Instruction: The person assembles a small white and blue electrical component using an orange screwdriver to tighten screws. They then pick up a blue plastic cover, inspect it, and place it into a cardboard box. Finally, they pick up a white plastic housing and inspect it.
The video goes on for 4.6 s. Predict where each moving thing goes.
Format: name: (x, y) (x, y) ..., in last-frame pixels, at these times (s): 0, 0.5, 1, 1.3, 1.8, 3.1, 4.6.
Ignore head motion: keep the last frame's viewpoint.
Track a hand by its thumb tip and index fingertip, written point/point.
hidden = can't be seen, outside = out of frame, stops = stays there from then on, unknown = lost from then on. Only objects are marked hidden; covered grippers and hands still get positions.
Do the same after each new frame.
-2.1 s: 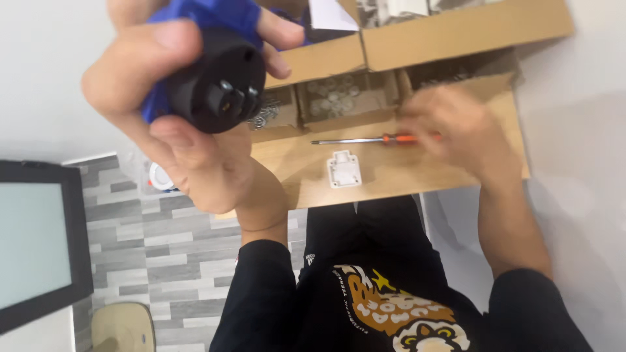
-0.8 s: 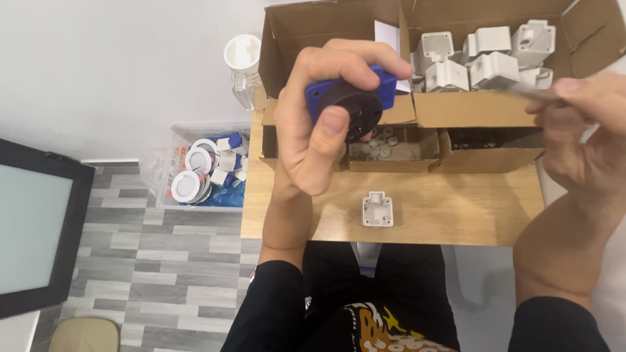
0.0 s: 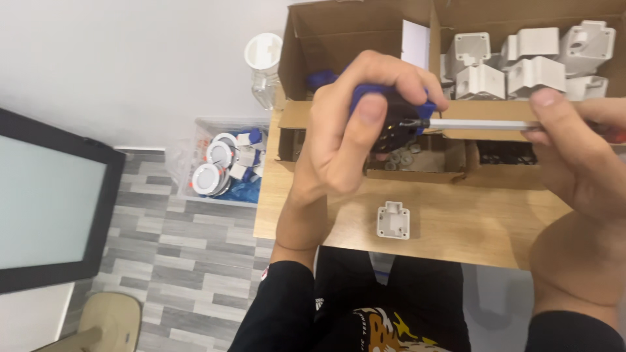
blue socket with hinged cover and black back: (391, 117) (408, 101) (372, 112) (388, 120) (409, 97) (384, 109) (370, 107)
orange-handled screwdriver: (540, 126) (535, 123) (525, 134) (518, 141) (532, 121) (517, 149) (541, 156)
left hand: (377, 98)/(417, 97) (399, 71)/(424, 81) (348, 92)/(383, 89) (364, 95)/(398, 95) (394, 54)/(420, 75) (364, 89)/(397, 85) (344, 97)/(384, 83)
right hand: (534, 121)/(537, 92) (512, 122)/(517, 117) unknown

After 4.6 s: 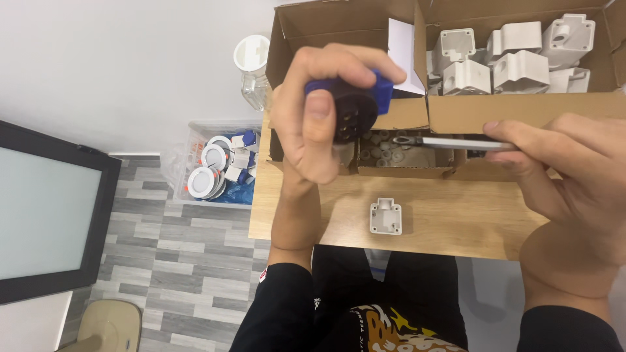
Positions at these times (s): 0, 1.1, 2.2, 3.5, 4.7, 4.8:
blue socket with hinged cover and black back: (350, 105) (379, 88) (467, 114) (457, 120) stops
orange-handled screwdriver: (523, 148) (611, 113) (541, 175) (530, 182) stops
left hand: (322, 95)/(363, 81) (415, 113)/(395, 38) (463, 159)/(452, 75) (449, 150)/(470, 63) (451, 150)/(472, 68) (450, 152)/(472, 69)
right hand: (497, 153)/(491, 126) (594, 113)/(586, 91) (455, 163)/(502, 88) (445, 160)/(495, 105) (448, 166)/(495, 108) (450, 165)/(496, 108)

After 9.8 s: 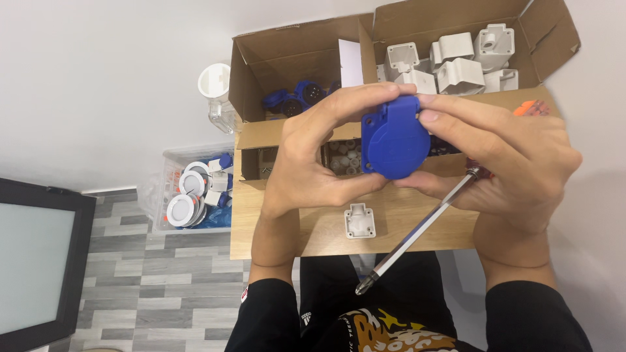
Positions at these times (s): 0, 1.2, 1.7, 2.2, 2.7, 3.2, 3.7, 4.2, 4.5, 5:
blue socket with hinged cover and black back: (395, 138) (395, 137) (395, 137) (396, 132) (417, 143) (418, 147) (413, 144) (414, 144) (414, 143) (404, 149)
orange-handled screwdriver: (464, 182) (464, 181) (464, 181) (463, 171) (515, 171) (537, 167) (524, 161) (517, 175) (503, 184) (475, 192)
left hand: (391, 165)/(393, 92) (394, 163)/(394, 91) (395, 163)/(394, 91) (381, 150)/(394, 86) (413, 168)/(422, 106) (412, 175)/(420, 119) (403, 166)/(415, 117) (408, 170)/(416, 114) (410, 172)/(414, 110) (394, 176)/(405, 103)
right hand: (396, 166)/(428, 120) (395, 166)/(428, 119) (394, 164)/(427, 120) (401, 171)/(435, 113) (487, 155)/(476, 98) (518, 110)/(481, 91) (509, 121)/(479, 89) (494, 140)/(473, 108) (461, 172)/(455, 128) (400, 180)/(432, 145)

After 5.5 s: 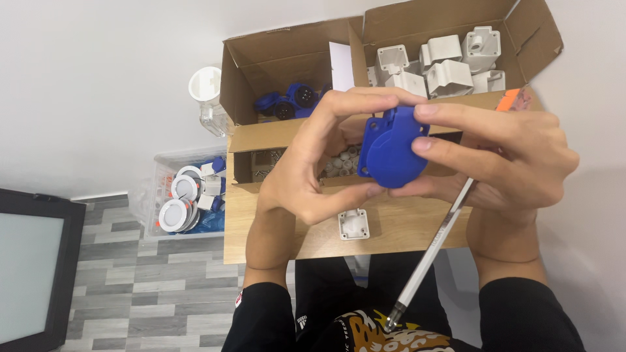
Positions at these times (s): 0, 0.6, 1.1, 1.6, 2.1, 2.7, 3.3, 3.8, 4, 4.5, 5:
blue socket with hinged cover and black back: (393, 148) (385, 135) (378, 132) (384, 138) (390, 131) (380, 135) (388, 138) (384, 143) (384, 139) (380, 144) (390, 138)
orange-handled screwdriver: (465, 192) (462, 180) (466, 179) (463, 176) (465, 180) (470, 179) (468, 182) (469, 186) (467, 182) (466, 186) (465, 177)
left hand: (382, 180)/(391, 108) (380, 174)/(378, 85) (392, 159)/(386, 109) (397, 166)/(390, 103) (405, 174)/(389, 85) (387, 166)/(378, 98) (401, 185)/(382, 92) (380, 164)/(375, 105) (384, 168)/(376, 114) (383, 175)/(373, 112) (378, 156)/(381, 132)
right hand: (393, 179)/(425, 147) (391, 165)/(423, 132) (403, 172)/(427, 123) (399, 168)/(425, 113) (420, 147)/(433, 131) (406, 168)/(440, 115) (415, 154)/(429, 130) (422, 155)/(433, 139) (418, 151)/(431, 132) (419, 151)/(424, 139) (415, 153)/(429, 123)

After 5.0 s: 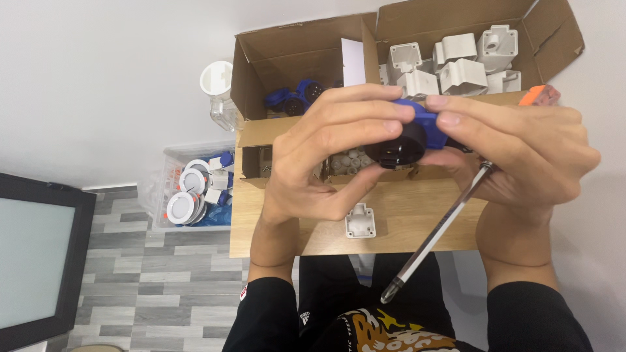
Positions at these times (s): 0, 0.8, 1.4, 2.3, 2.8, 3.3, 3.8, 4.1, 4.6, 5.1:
blue socket with hinged cover and black back: (403, 135) (390, 126) (349, 100) (304, 73) (317, 92) hidden hidden hidden hidden hidden
orange-handled screwdriver: (479, 176) (476, 191) (439, 196) (363, 221) (385, 207) (433, 180) (447, 187) (455, 190) stops
white plastic housing: (360, 221) (360, 221) (360, 221) (358, 225) (366, 207) (390, 154) (397, 147) (398, 149) (396, 150) (394, 153)
left hand: (390, 153)/(394, 128) (380, 154)/(384, 100) (352, 121)/(344, 63) (320, 89)/(300, 58) (324, 84)/(313, 47) (376, 115)/(380, 82) (391, 178)/(405, 93) (378, 178)/(404, 94) (374, 183)/(400, 92) (373, 195)/(402, 95)
right hand: (428, 150)/(443, 121) (423, 149)/(440, 146) (382, 176)/(390, 153) (372, 237)/(353, 218) (377, 232)/(361, 197) (396, 186)/(391, 134) (397, 176)/(418, 126) (400, 182)/(434, 131) (410, 180)/(444, 135) (413, 188)/(442, 141)

